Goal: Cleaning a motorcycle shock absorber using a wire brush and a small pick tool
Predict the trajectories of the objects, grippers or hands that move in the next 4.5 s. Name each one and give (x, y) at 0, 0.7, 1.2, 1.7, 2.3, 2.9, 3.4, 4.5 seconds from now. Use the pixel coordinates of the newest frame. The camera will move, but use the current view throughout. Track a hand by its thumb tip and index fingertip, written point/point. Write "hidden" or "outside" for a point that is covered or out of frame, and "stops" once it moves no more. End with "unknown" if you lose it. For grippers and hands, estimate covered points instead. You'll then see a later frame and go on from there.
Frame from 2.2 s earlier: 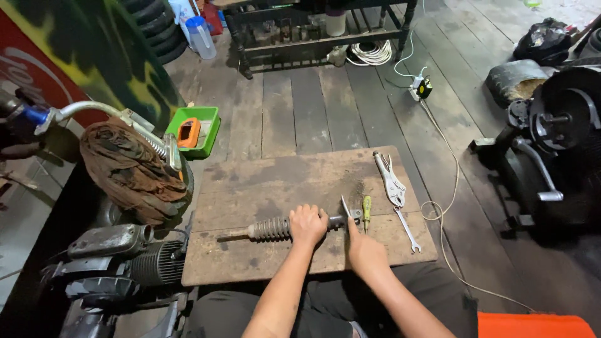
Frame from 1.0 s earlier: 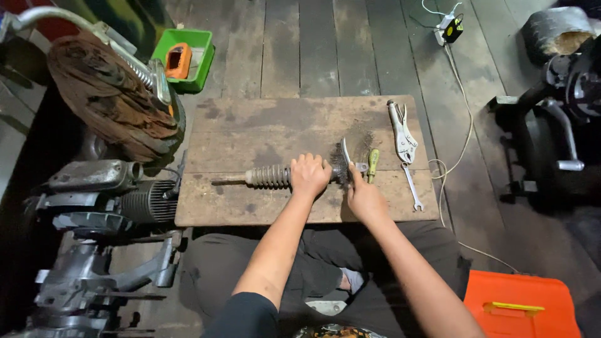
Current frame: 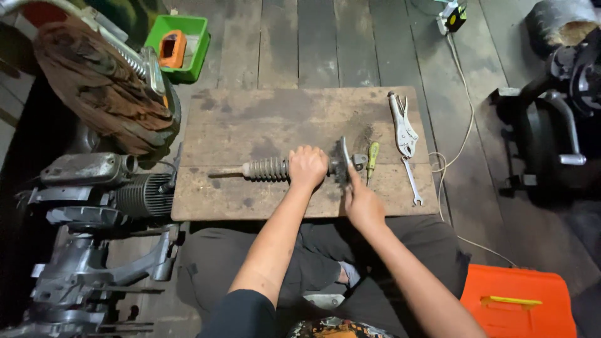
wire brush with red handle: (350, 167) (349, 182) (353, 179) (361, 170) (351, 176) (359, 178) (362, 178) (364, 204)
right hand: (349, 191)/(350, 165) (347, 209)/(348, 182) (351, 202)/(353, 180) (355, 194)/(358, 171) (351, 202)/(349, 178) (357, 207)/(357, 181) (363, 208)/(361, 180) (368, 221)/(369, 201)

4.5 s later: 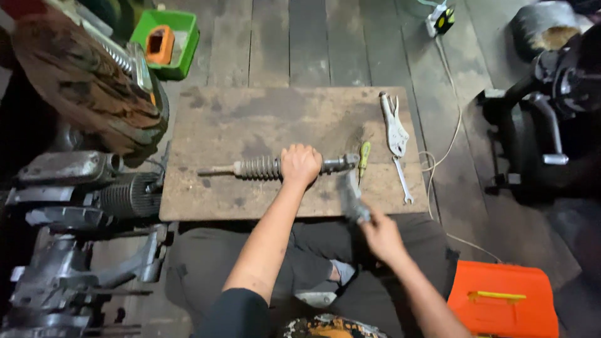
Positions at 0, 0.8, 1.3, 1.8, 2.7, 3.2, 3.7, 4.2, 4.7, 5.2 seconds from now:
wire brush with red handle: (357, 204) (384, 162) (382, 160) (392, 159) stops
pick tool with yellow-green handle: (363, 161) (363, 161) (363, 161) (365, 158) (375, 164) (363, 179) (366, 178) (361, 186) (361, 188) (374, 176)
left hand: (314, 151)/(309, 155) (314, 147)/(310, 152) (320, 134)/(313, 140) (325, 141)/(311, 144) (320, 153)/(308, 156) stops
right hand: (360, 220)/(361, 200) (378, 171)/(388, 162) (379, 170)/(388, 164) (363, 168)/(370, 160) (357, 167)/(369, 158) (348, 176)/(352, 171) (349, 170)/(351, 167) (346, 173)/(347, 170) (347, 174)/(348, 172) (351, 168)/(352, 165)

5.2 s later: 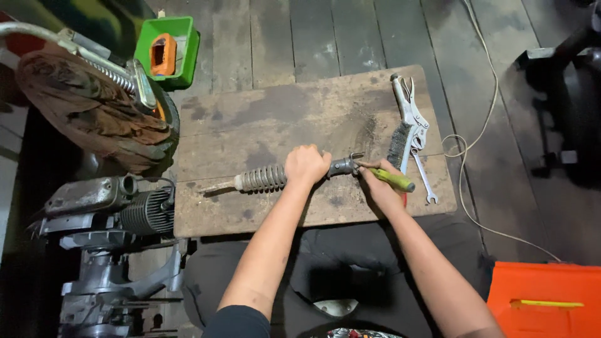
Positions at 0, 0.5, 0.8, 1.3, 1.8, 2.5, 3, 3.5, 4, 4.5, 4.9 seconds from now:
pick tool with yellow-green handle: (387, 177) (373, 188) (370, 192) (390, 171) (385, 173) (385, 176) (373, 185) (370, 194) (367, 194) (387, 179) (384, 183)
right hand: (361, 168)/(361, 165) (357, 175)/(356, 172) (358, 176)/(356, 174) (368, 165)/(371, 161) (359, 169)/(361, 167) (363, 174)/(367, 175) (356, 170)/(354, 166) (356, 173)/(353, 174) (355, 175)/(352, 176) (359, 171)/(359, 169) (358, 174)/(359, 170)

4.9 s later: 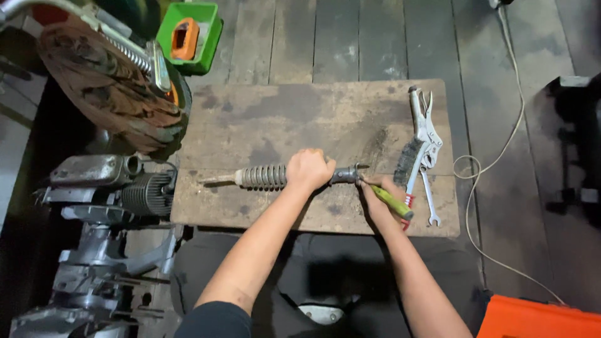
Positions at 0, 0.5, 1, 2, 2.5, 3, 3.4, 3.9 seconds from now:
pick tool with yellow-green handle: (387, 198) (377, 205) (369, 210) (368, 207) (371, 204) (375, 199) (377, 196) (370, 196)

